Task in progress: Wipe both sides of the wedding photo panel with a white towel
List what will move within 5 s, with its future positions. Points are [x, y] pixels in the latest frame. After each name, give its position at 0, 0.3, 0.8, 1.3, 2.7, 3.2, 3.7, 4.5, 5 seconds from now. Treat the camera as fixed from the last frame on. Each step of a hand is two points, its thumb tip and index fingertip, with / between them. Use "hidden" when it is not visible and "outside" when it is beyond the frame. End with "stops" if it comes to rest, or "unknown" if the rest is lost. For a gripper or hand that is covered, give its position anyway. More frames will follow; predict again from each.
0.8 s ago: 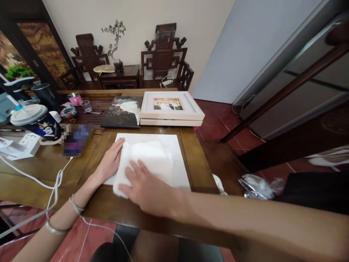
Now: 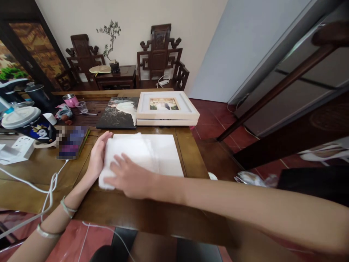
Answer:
white towel: [128, 159] [139, 168] [131, 138] [168, 141] [177, 143] [181, 183] [173, 138] [165, 142] [153, 160]
left hand: [103, 140]/[109, 132] [117, 150]/[120, 143] [119, 153]/[121, 145] [123, 156]/[122, 144] [126, 152]/[126, 143] stops
right hand: [117, 181]/[107, 180] [135, 193]/[121, 191] [121, 138]/[114, 138] [171, 151]/[157, 149] [177, 149]/[167, 149] [196, 212]/[169, 207] [172, 147]/[160, 145] [160, 151]/[148, 148] [153, 179]/[135, 174]

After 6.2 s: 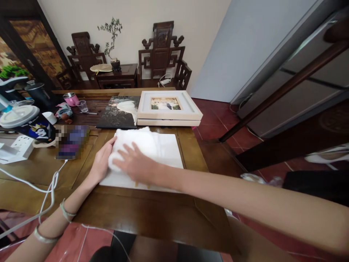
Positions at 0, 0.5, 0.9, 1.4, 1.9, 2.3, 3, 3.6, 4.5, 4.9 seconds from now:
white towel: [135, 148] [148, 151] [132, 138] [175, 142] [174, 146] [178, 162] [176, 141] [176, 141] [180, 144] [188, 188]
left hand: [111, 145]/[117, 138] [123, 153]/[125, 145] [122, 154]/[125, 145] [122, 154]/[123, 146] [123, 154]/[124, 146] stops
right hand: [127, 164]/[115, 161] [145, 168]/[130, 163] [124, 138]/[116, 137] [177, 155]/[165, 151] [178, 159]/[163, 156] [187, 182]/[168, 179] [172, 148]/[165, 147] [176, 150]/[166, 148] [180, 151]/[168, 148] [196, 209]/[176, 206]

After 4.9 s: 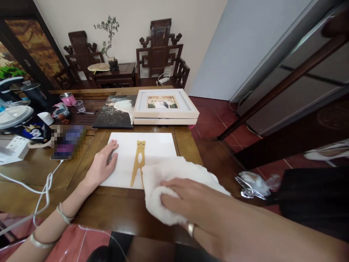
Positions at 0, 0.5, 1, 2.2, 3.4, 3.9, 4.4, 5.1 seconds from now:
white towel: [180, 188] [162, 143] [145, 175] [146, 149] [141, 153] [139, 163] [139, 162] [143, 149]
right hand: [187, 209]/[168, 207] [153, 147]/[146, 146] [141, 199]/[125, 190] [138, 169]/[127, 161] [134, 174]/[123, 166] [133, 188]/[118, 178] [132, 187]/[119, 177] [134, 170]/[125, 161]

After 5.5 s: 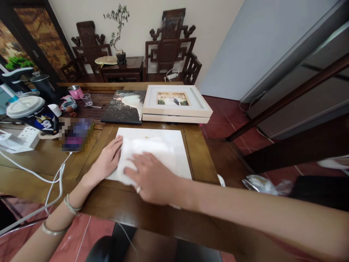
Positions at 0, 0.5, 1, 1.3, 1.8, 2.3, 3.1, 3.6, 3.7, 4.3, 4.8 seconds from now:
white towel: [145, 160] [131, 159] [144, 139] [140, 132] [176, 149] [173, 138] [177, 140] [173, 168] [172, 148] [165, 187] [160, 143]
left hand: [121, 150]/[126, 141] [104, 135]/[110, 128] [124, 149]/[128, 141] stops
right hand: [135, 183]/[125, 173] [123, 185]/[112, 179] [131, 137]/[128, 137] [126, 129]/[127, 131] [175, 170]/[163, 168] [182, 156]/[157, 149] [179, 154]/[157, 149] [181, 200]/[147, 183] [178, 174]/[147, 161] [153, 218]/[140, 211] [154, 159]/[135, 153]

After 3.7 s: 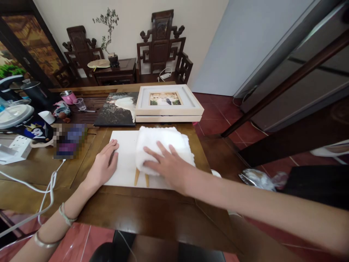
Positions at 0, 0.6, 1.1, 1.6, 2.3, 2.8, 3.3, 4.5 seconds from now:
white towel: [164, 149] [159, 190] [152, 145] [147, 156] [141, 174] [131, 136] [175, 145] [164, 173]
right hand: [172, 175]/[141, 164] [146, 223]/[134, 216] [146, 162]/[128, 156] [142, 179]/[124, 173] [136, 195]/[125, 190] [124, 143]/[116, 144] [182, 167]/[158, 159] [165, 204]/[140, 192]

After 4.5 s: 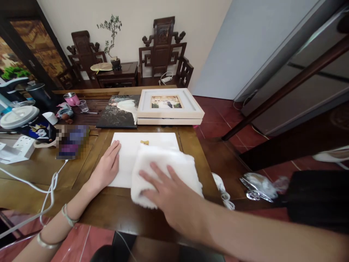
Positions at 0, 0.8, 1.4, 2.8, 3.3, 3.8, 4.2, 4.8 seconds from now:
white towel: [165, 175] [151, 183] [137, 176] [128, 143] [163, 142] [184, 190] [172, 143] [162, 146]
right hand: [166, 206]/[142, 193] [147, 211]/[131, 205] [132, 204]/[117, 198] [128, 151]/[112, 150] [160, 143]/[143, 142] [194, 217]/[166, 215] [176, 160]/[154, 154] [162, 161]/[142, 155]

